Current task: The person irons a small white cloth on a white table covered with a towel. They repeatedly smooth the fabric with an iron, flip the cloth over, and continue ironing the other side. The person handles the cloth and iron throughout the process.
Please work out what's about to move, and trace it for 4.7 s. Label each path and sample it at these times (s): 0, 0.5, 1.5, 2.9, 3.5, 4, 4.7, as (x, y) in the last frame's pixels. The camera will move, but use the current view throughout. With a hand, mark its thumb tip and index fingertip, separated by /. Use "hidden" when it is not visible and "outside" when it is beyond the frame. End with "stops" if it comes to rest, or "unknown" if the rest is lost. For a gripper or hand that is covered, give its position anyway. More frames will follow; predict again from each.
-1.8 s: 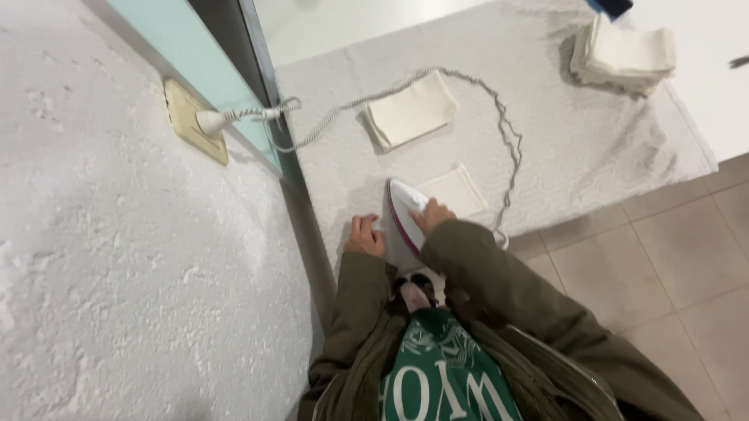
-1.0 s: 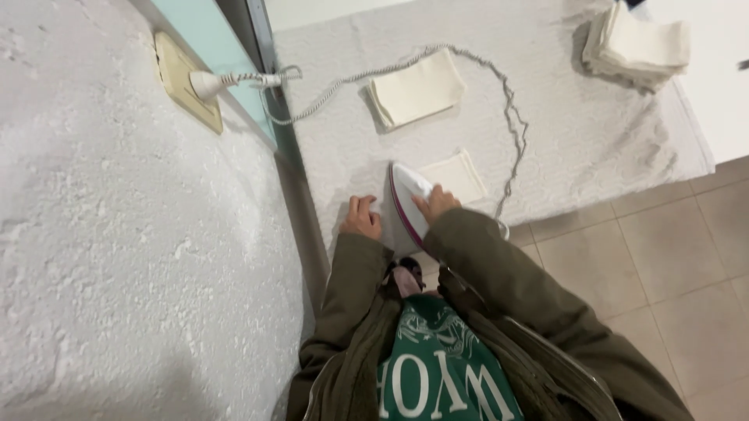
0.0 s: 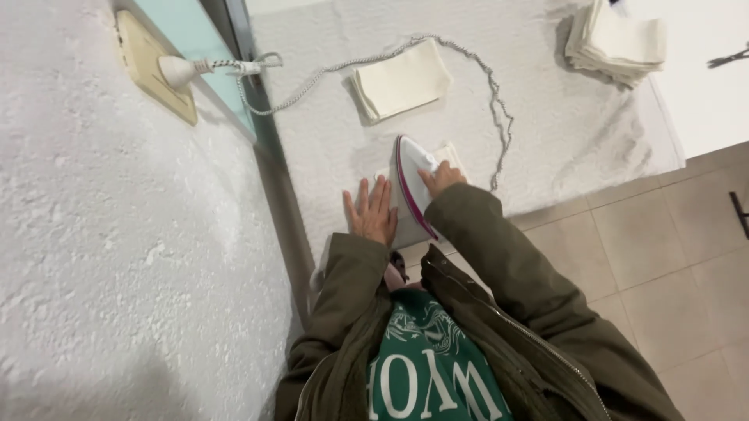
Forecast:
white and magenta iron: (426, 182) (433, 169) (445, 160) (454, 156) (463, 153) stops
right hand: (418, 164)/(441, 167) (425, 157)/(444, 165) (439, 148)/(459, 156) (449, 140)/(467, 150) (458, 138)/(478, 145) stops

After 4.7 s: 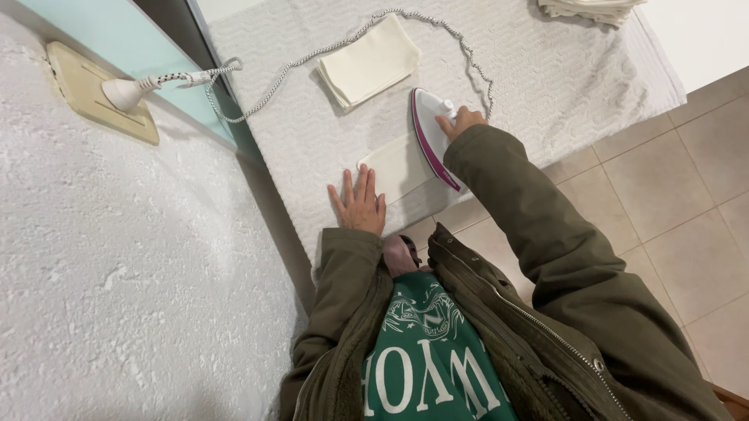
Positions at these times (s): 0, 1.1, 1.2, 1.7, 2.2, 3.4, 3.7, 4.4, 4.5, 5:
white and magenta iron: (444, 133) (442, 134) (442, 134) (444, 133) (464, 134) stops
left hand: (382, 196)/(369, 170) (382, 196)/(369, 170) (382, 196)/(369, 170) (383, 197)/(370, 170) (304, 269)/(337, 304) (297, 264)/(326, 304) (304, 266)/(332, 308) (309, 265)/(336, 307) stops
right hand: (436, 119)/(459, 124) (436, 118)/(458, 123) (436, 118)/(458, 123) (436, 118)/(460, 123) (456, 116)/(480, 118) stops

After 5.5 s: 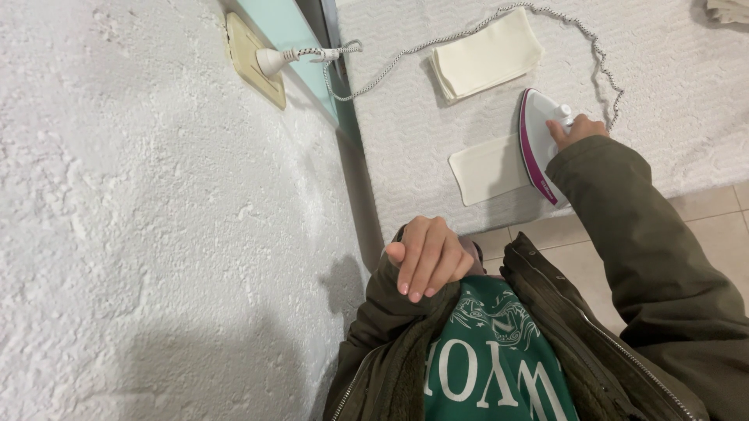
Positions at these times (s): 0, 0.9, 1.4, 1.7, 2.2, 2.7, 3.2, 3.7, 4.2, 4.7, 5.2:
white and magenta iron: (552, 141) (555, 143) (555, 142) (554, 143) (552, 143) (554, 150) (631, 143) (721, 107) (721, 107) (721, 107) (671, 123)
small white cloth: (500, 166) (500, 166) (500, 166) (500, 166) (500, 166) (500, 166) (500, 166) (500, 166) (511, 177) (514, 157) (519, 171)
left hand: (389, 249)/(403, 291) (377, 235)/(387, 278) (376, 234)/(386, 277) (375, 237)/(386, 276) (459, 235)/(473, 258) (466, 234)/(477, 252) (506, 186)/(513, 197) (472, 173)/(466, 147) (476, 173)/(474, 168) (489, 185)/(500, 175) (479, 172)/(466, 153)
right hand: (548, 123)/(574, 133) (551, 125)/(575, 136) (551, 126)/(576, 138) (550, 126)/(575, 136) (547, 125)/(574, 132) (544, 135)/(570, 139) (604, 134)/(632, 138) (562, 138)/(561, 118) (539, 152)/(542, 139) (577, 157)/(570, 156) (642, 134)/(666, 134)

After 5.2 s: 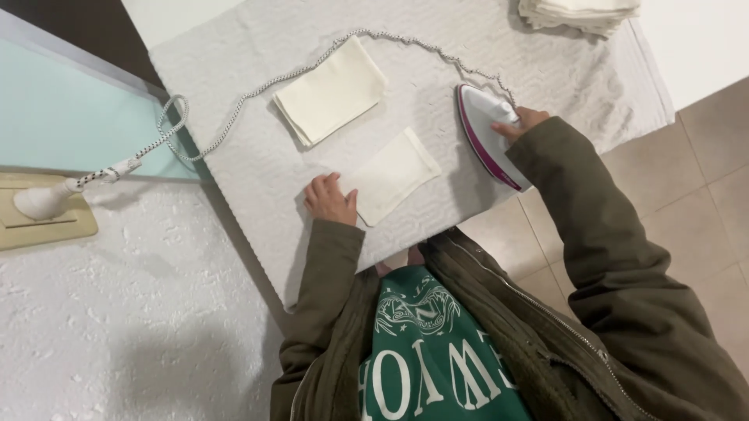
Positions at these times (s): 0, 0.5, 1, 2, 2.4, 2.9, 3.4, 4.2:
white and magenta iron: (497, 133) (426, 151) (434, 195) (436, 207) (435, 219) (425, 209) (432, 213) (446, 173)
left hand: (357, 197)/(339, 181) (403, 224)/(405, 209) (395, 241)/(394, 232) (390, 240)/(382, 238) (377, 245)/(373, 240) (373, 247)/(370, 241) (374, 247)/(371, 243) (392, 200)/(372, 176)
right hand: (491, 131)/(512, 125) (418, 172)/(421, 140) (430, 195)/(423, 164) (427, 196)/(424, 167) (426, 213)/(419, 182) (417, 207)/(417, 176) (423, 208)/(416, 177) (435, 171)/(457, 149)

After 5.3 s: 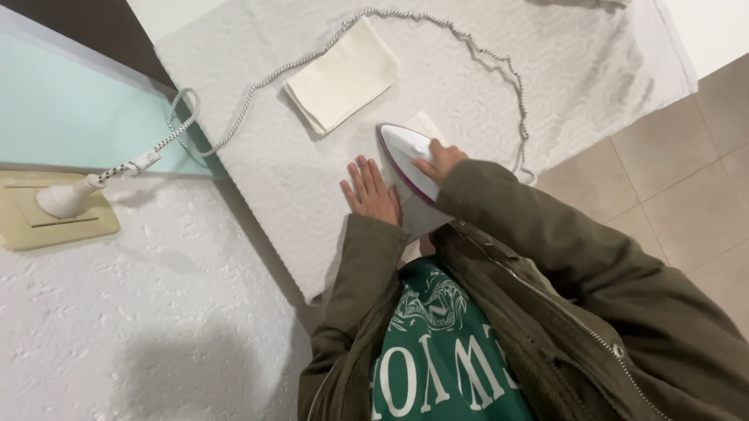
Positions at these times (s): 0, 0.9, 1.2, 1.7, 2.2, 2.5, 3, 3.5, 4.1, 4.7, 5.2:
white and magenta iron: (419, 163) (408, 166) (408, 162) (410, 151) (413, 143) (417, 140) (428, 132) (444, 131) (495, 101) (512, 108) (512, 108)
small white cloth: (404, 160) (404, 160) (404, 160) (404, 160) (404, 160) (404, 160) (404, 160) (404, 160) (404, 160) (409, 179) (368, 95)
left hand: (391, 188)/(367, 162) (386, 189)/(359, 166) (385, 189)/(359, 166) (384, 191)/(358, 168) (391, 181)/(366, 158) (404, 175)/(380, 148) (409, 173)/(380, 148) (410, 172)/(380, 146) (377, 175)/(356, 157) (373, 184)/(361, 176) (331, 105)/(329, 99)
right hand: (415, 162)/(431, 150) (405, 166)/(421, 156) (405, 163)/(423, 151) (406, 151)/(425, 142) (408, 141)/(430, 138) (413, 140)/(434, 136) (424, 129)/(443, 130) (441, 121)/(460, 121) (489, 88)/(513, 74) (433, 151)/(419, 135) (400, 59)/(403, 35)

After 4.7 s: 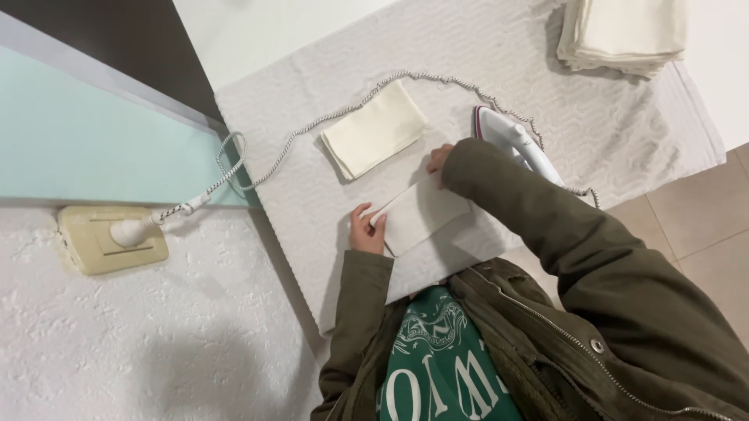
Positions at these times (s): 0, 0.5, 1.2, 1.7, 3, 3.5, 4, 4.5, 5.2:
white and magenta iron: (515, 149) (515, 149) (515, 149) (515, 149) (515, 149) (515, 149) (499, 140) (386, 200) (382, 212)
small white cloth: (419, 213) (391, 126) (371, 117) stops
small white cloth: (632, 26) (632, 26) (651, 19) (614, 26) (412, 204) (412, 197) stops
left hand: (383, 217)/(372, 208) (348, 142)/(347, 136) (349, 132)/(337, 118) (486, 117)/(487, 78) (372, 206)/(369, 215) (421, 217)/(409, 188) (355, 220)/(341, 198) (352, 231)/(336, 209) (351, 232)/(337, 210)
right hand: (443, 188)/(431, 173) (415, 104)/(419, 82) (586, 58)/(602, 42) (597, 49)/(603, 41) (406, 214)/(409, 174) (429, 201)/(426, 167) (495, 136)/(508, 135) (385, 203)/(405, 194) (382, 217)/(403, 212)

